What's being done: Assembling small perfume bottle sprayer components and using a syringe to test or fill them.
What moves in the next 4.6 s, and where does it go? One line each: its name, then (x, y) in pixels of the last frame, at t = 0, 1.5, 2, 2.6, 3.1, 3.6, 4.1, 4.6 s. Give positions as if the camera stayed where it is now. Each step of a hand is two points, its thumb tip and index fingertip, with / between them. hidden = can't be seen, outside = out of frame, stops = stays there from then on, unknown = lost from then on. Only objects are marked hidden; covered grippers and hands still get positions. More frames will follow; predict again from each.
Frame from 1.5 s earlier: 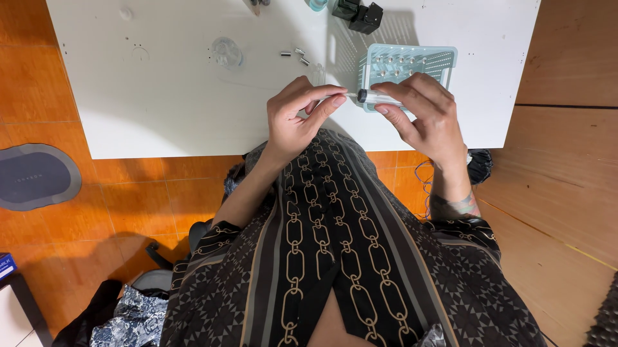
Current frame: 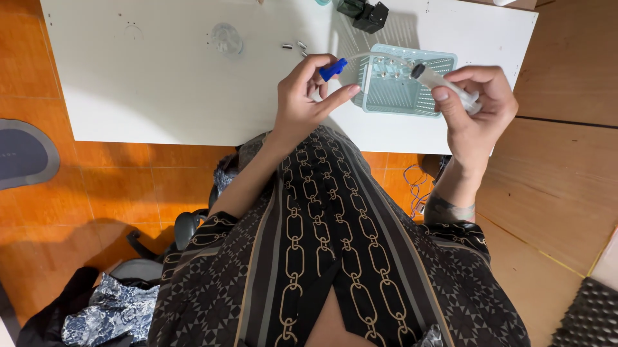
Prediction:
clear plastic syringe: (444, 87) (391, 96) (388, 104) (384, 115) (380, 106) stops
clear tube with blue roller clamp: (333, 69) (315, 75) (308, 78) (303, 78) (293, 70) (292, 69) stops
left hand: (355, 89)/(339, 70) (383, 117)/(382, 80) (378, 102)/(387, 84) (371, 104)/(380, 83) (358, 92)/(366, 71) (355, 86)/(361, 66) stops
right hand: (435, 83)/(450, 80) (413, 101)/(407, 89) (411, 121)/(417, 121) (404, 135)/(413, 140) (406, 129)/(417, 133) (413, 128)/(425, 133) (417, 135)/(430, 140) (420, 139)/(432, 145)

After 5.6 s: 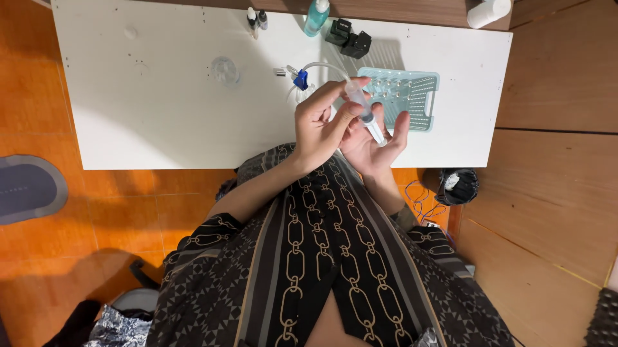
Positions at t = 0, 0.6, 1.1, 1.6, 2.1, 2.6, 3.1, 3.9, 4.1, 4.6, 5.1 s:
clear plastic syringe: (366, 113) (369, 115) (370, 116) (373, 119) (366, 104) (359, 99) (355, 99) (382, 108) (384, 112) (387, 112) (391, 114)
clear tube with blue roller clamp: (301, 80) (310, 90) (315, 98) (323, 99) (310, 90) (305, 71) (301, 73) (315, 76) (318, 78) (327, 88) (333, 89)
left hand: (364, 99)/(366, 78) (372, 111)/(373, 98) (382, 119)/(379, 107) (393, 128)/(390, 104) (383, 110)/(380, 90) (371, 97)/(370, 76) (367, 93)/(364, 71) (392, 108)/(387, 74) (394, 110)/(393, 76) (403, 119)/(399, 86) (403, 122)/(398, 96)
right hand: (409, 113)/(379, 105) (395, 111)/(383, 121) (385, 107)/(366, 122) (387, 110)/(361, 108) (390, 119)/(350, 102) (354, 132)/(346, 135) (353, 133)/(345, 136) (428, 108)/(398, 89) (425, 111)/(398, 107) (410, 104)/(387, 116) (402, 102)/(380, 108)

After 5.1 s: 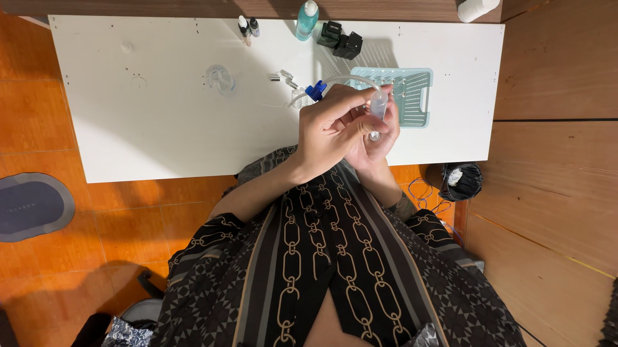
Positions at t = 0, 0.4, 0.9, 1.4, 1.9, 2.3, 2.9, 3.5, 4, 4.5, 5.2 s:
clear plastic syringe: (378, 112) (377, 113) (378, 113) (366, 104) (357, 93) (354, 93) (349, 95) (374, 95) (352, 107) (353, 129) (350, 102)
clear tube with blue roller clamp: (316, 91) (313, 95) (317, 98) (298, 92) (289, 85) (287, 82) (287, 74) (313, 68) (303, 99) (311, 107) (277, 84)
left hand: (387, 119)/(380, 94) (389, 122)/(383, 98) (390, 125)/(385, 106) (381, 113)/(372, 94) (367, 102)/(360, 83) (364, 103)/(355, 83) (362, 102)/(355, 77) (328, 97)/(334, 92) (330, 93)/(333, 92) (335, 100)/(335, 105) (271, 38)/(286, 56)
right hand: (390, 100)/(368, 107) (384, 102)/(369, 101) (381, 94)/(358, 90) (368, 105)/(345, 105) (337, 124)/(328, 123) (333, 127)/(325, 127) (330, 129)/(331, 131) (366, 104)/(374, 92) (347, 118)/(351, 104) (347, 136)/(346, 133) (328, 110)/(340, 108)

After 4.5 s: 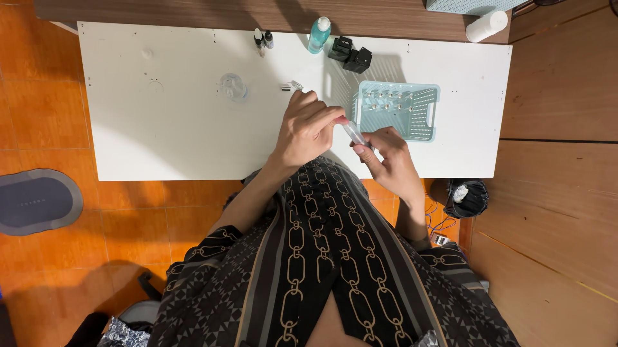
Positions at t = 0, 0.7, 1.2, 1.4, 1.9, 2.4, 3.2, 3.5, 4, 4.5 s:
clear plastic syringe: (361, 141) (360, 114) (331, 121) (335, 124) (328, 132) (300, 144) (348, 134) (363, 140) (336, 142) (340, 141)
clear tube with blue roller clamp: (323, 118) (293, 94) (307, 115) (311, 118) (302, 131) (271, 134) (271, 143) (273, 141) (267, 137) (267, 137)
left hand: (345, 112)/(345, 117) (290, 53)/(302, 69) (293, 67)/(307, 82) (292, 71)/(306, 86) (284, 89)/(300, 106) (263, 100)/(280, 119) (282, 139)/(285, 134) (279, 144)/(276, 138) (336, 137)/(337, 138) (335, 126)/(345, 134)
right hand: (355, 147)/(354, 144) (338, 121)/(350, 120) (311, 127)/(300, 110) (315, 132)/(303, 120) (309, 136)/(308, 133) (276, 137)/(283, 144) (349, 145)/(346, 129) (368, 143)/(364, 145) (336, 154)/(337, 143) (338, 178)/(342, 134)

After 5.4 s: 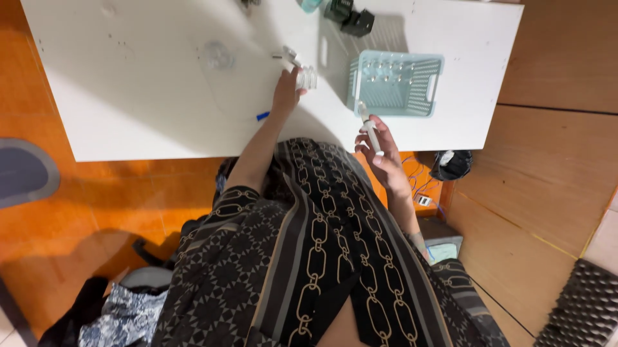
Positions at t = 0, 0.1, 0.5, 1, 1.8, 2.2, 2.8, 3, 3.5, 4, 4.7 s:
clear plastic syringe: (370, 129) (373, 127) (383, 126) (399, 138) (418, 135) stops
small clear glass perfume vial: (300, 79) (300, 78) (297, 83) (325, 99) (335, 115) (334, 115) (333, 115) (333, 115) (331, 116) stops
left hand: (305, 90)/(299, 70) (302, 90)/(301, 70) (298, 92)/(295, 74) (327, 103)/(329, 88) (338, 116)/(344, 100) (336, 115)/(342, 98) stops
right hand: (373, 161)/(371, 116) (376, 160)/(374, 116) (390, 167)/(386, 113) (440, 184)/(398, 131) (489, 186)/(423, 126) (494, 183)/(427, 125) (488, 183)/(426, 125) (487, 184)/(426, 126) (484, 184)/(426, 128) (484, 183)/(427, 128) (488, 177)/(427, 124)

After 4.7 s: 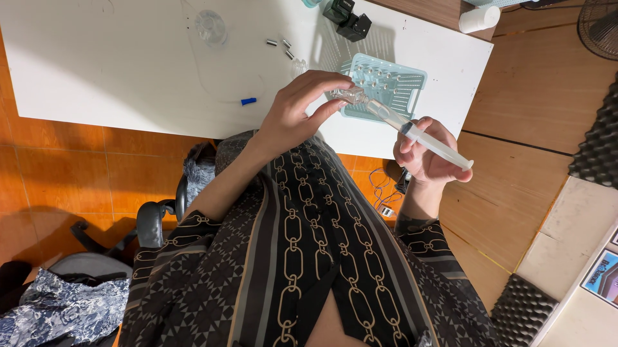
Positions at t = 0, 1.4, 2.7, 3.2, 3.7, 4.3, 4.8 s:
clear plastic syringe: (413, 132) (416, 130) (400, 101) (221, 17) (216, 19) (212, 24) (281, 92)
small clear glass perfume vial: (345, 94) (348, 96) (312, 94) (166, 96) (160, 96) (171, 96) (201, 102)
left hand: (342, 102)/(350, 84) (347, 103)/(352, 86) (312, 103)/(311, 82) (174, 103)/(160, 88) (168, 104)/(152, 89) (178, 105)/(164, 90) (213, 109)/(194, 94)
right hand: (469, 181)/(420, 126) (465, 170)/(424, 126) (453, 133)/(413, 96) (235, 18)/(216, 8) (222, 19)/(209, 13) (216, 31)/(208, 23) (285, 111)/(277, 106)

